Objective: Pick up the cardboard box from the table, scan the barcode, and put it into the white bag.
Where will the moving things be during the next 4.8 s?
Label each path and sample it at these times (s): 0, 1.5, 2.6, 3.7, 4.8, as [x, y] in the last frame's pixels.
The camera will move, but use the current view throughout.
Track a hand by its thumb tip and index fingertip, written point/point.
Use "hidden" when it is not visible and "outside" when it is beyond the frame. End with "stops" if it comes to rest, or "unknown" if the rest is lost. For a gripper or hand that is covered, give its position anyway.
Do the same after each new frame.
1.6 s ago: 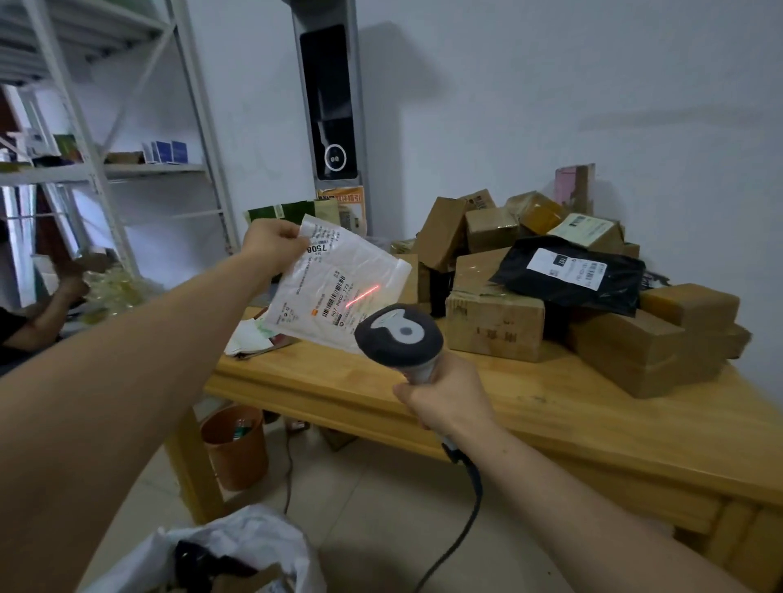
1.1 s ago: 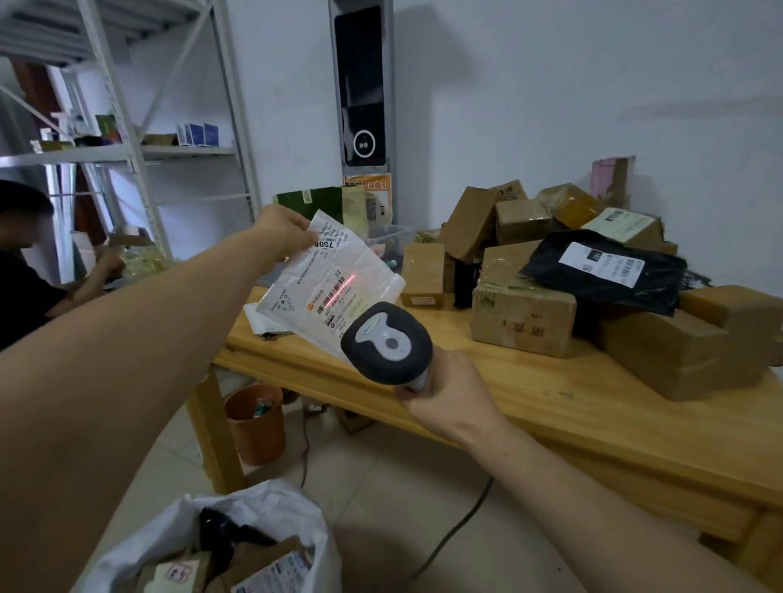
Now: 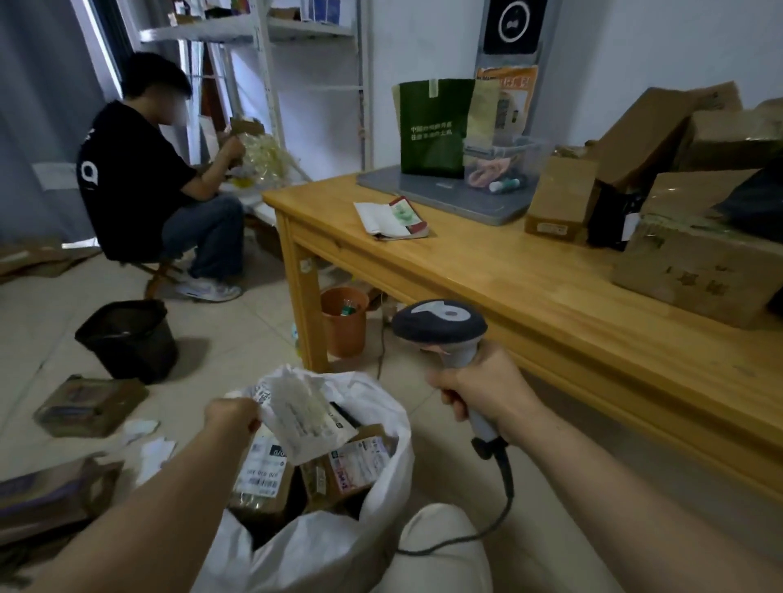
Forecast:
handheld barcode scanner: [453, 348] outside outside [744, 313] [658, 271]
taped cardboard box with 010 label: [695, 269] [743, 254] [654, 305] [627, 226] [543, 219]
left hand: [257, 432]/[257, 417] [741, 258]/[726, 192] [602, 279]/[568, 246] [573, 269]/[542, 259] [500, 260]/[480, 234]
right hand: [434, 380]/[436, 373] outside [746, 301]/[752, 306] [685, 294]/[681, 310] [587, 291]/[608, 297]

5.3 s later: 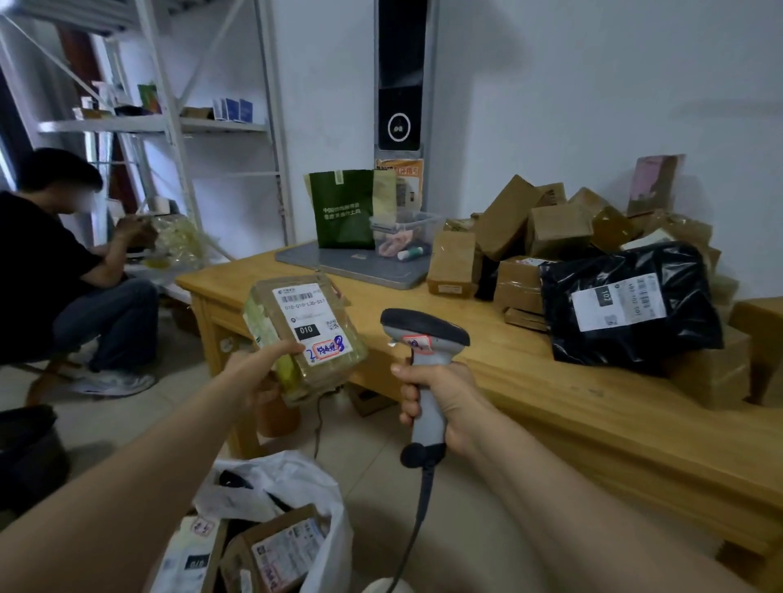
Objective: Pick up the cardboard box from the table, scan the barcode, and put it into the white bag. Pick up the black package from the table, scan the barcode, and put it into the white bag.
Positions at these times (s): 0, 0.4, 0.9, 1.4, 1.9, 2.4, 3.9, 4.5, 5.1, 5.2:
handheld barcode scanner: [427, 358] [346, 410] [307, 440] [398, 392] [618, 364] [706, 354] [555, 356] [517, 357] [370, 449] [359, 457]
taped cardboard box with 010 label: [306, 334] [197, 457] [165, 540] [170, 562] stops
black plastic package: [628, 303] [628, 303] [628, 303] [628, 303] [628, 303] [579, 326] [445, 328] [425, 329] [225, 449] [219, 447]
left hand: [305, 348]/[281, 354] [201, 453]/[172, 470] [158, 546]/[156, 551] [320, 393]/[319, 377] [536, 347]/[525, 320] [645, 289]/[727, 263] [491, 257]/[481, 261] [456, 259]/[448, 261] [245, 391]/[248, 389] [237, 392]/[244, 386]
right hand: [387, 373]/[400, 373] [313, 432]/[326, 434] [278, 462]/[289, 462] [364, 410]/[380, 411] [574, 371]/[592, 376] [657, 361]/[670, 358] [521, 382]/[533, 384] [483, 388]/[494, 392] [341, 479]/[347, 475] [333, 484]/[337, 483]

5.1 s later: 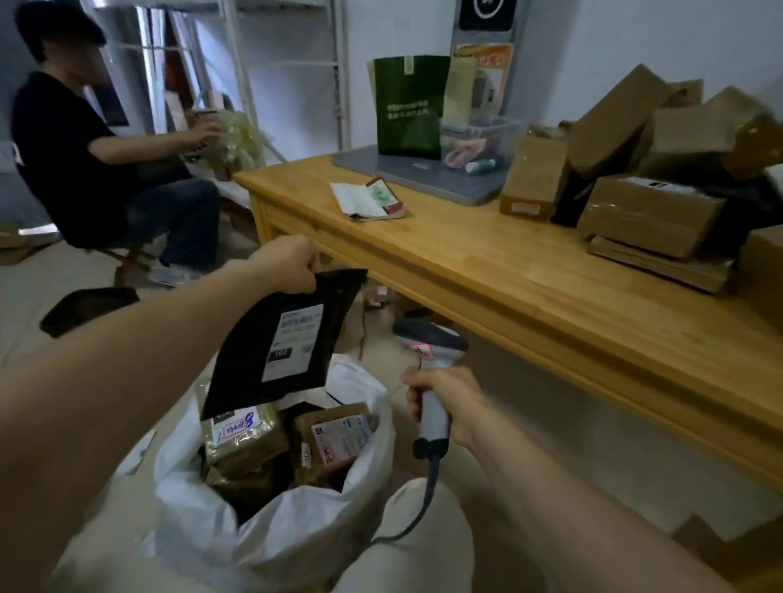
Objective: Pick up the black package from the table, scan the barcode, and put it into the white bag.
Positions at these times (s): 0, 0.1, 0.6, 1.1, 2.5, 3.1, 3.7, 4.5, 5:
handheld barcode scanner: [432, 361] [418, 367] [396, 368] [395, 369] [370, 387] [354, 378] [338, 364] [309, 312] [313, 286]
black plastic package: [288, 342] [281, 338] [313, 333] [324, 340] [278, 365] [278, 365] hidden hidden hidden
large white woven bag: [275, 489] [275, 489] [275, 489] [275, 489] [281, 461] [273, 465] [253, 459] [220, 441] [219, 435]
left hand: [310, 289]/[313, 287] [300, 289]/[307, 285] [324, 283]/[340, 284] [320, 320]/[331, 323] [169, 449]/[166, 458] [193, 425]/[204, 443] [167, 396]/[174, 409] [101, 374]/[96, 374] [102, 328]/[108, 334]
right hand: [400, 384]/[406, 382] [390, 388]/[394, 387] [374, 378]/[390, 383] [375, 379]/[386, 383] [356, 407]/[360, 407] [333, 401]/[347, 397] [323, 383]/[340, 373] [286, 329]/[308, 320] [287, 303]/[312, 294]

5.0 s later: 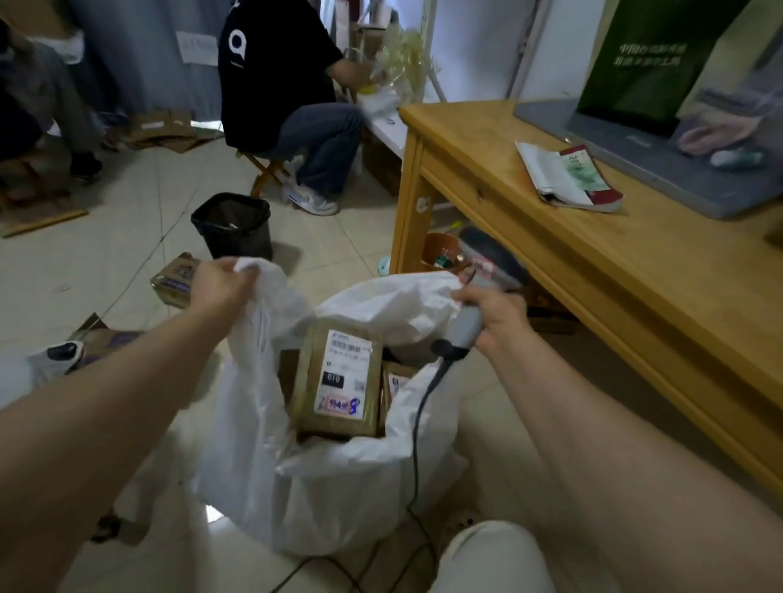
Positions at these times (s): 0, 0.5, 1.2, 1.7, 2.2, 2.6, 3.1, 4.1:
handheld barcode scanner: [481, 279] [492, 250] [476, 337] [501, 378] [479, 376] [466, 371] [493, 366] [519, 326]
taped cardboard box with 010 label: [338, 378] [338, 378] [338, 378] [338, 378] [338, 378] [338, 378] [338, 378] [456, 353]
large white woven bag: [330, 416] [334, 410] [334, 434] [357, 413] [358, 412] [350, 402] [354, 388] [367, 357]
left hand: [248, 261]/[250, 267] [256, 234]/[268, 239] [229, 339]/[221, 339] [272, 325]/[263, 326] [304, 359]/[286, 370] [288, 282]/[283, 288] [362, 361]/[333, 307] [395, 350]/[377, 359]
right hand: [445, 292]/[473, 285] [457, 266]/[489, 248] [449, 354]/[469, 342] [478, 402]/[490, 391] [459, 395]/[470, 387] [448, 385]/[465, 380] [462, 381]/[487, 370] [489, 341]/[517, 328]

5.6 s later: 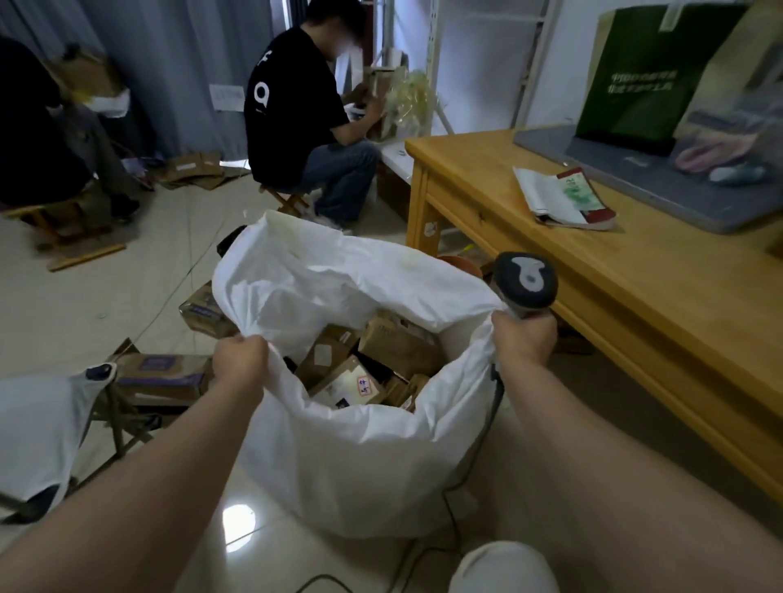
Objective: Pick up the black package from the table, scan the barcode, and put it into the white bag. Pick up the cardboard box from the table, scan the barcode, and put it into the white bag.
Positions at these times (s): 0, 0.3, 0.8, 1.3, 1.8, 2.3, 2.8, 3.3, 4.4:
handheld barcode scanner: [522, 296] [520, 365] outside hidden hidden hidden hidden outside outside
large white woven bag: [361, 385] [362, 423] [729, 536] stops
left hand: [255, 352]/[248, 355] [292, 394]/[244, 391] [722, 331]/[692, 266] outside unknown
right hand: [493, 318]/[517, 303] [493, 367]/[518, 372] outside unknown

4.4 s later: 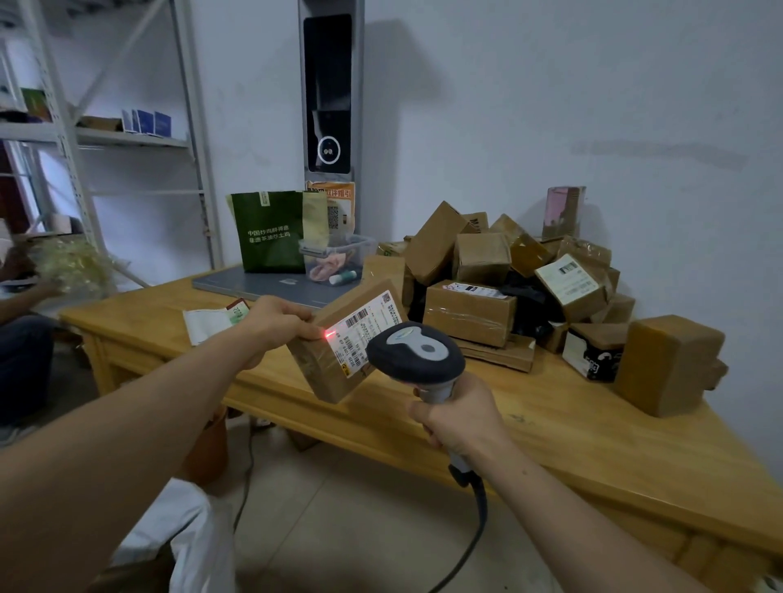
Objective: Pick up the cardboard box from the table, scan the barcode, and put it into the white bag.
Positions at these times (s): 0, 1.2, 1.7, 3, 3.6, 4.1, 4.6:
handheld barcode scanner: [425, 370] [255, 487] [445, 419] [758, 452] [625, 435] [512, 399] [466, 377]
long cardboard box with white label: [351, 339] [66, 584] hidden hidden hidden hidden hidden
cardboard box with yellow tape: [668, 364] [668, 364] [668, 364] [600, 391] [535, 406] [416, 347] [379, 339]
left hand: [321, 333]/[315, 315] [44, 558]/[11, 574] [383, 397]/[356, 365] [594, 423]/[600, 355] [522, 414]/[512, 393] [403, 374]/[389, 350] [367, 364]/[346, 338]
right hand: [406, 405]/[415, 395] [225, 526]/[235, 522] [412, 433]/[424, 430] [699, 439]/[701, 440] [577, 436]/[592, 434] [470, 400]/[479, 412] [423, 397]/[437, 399]

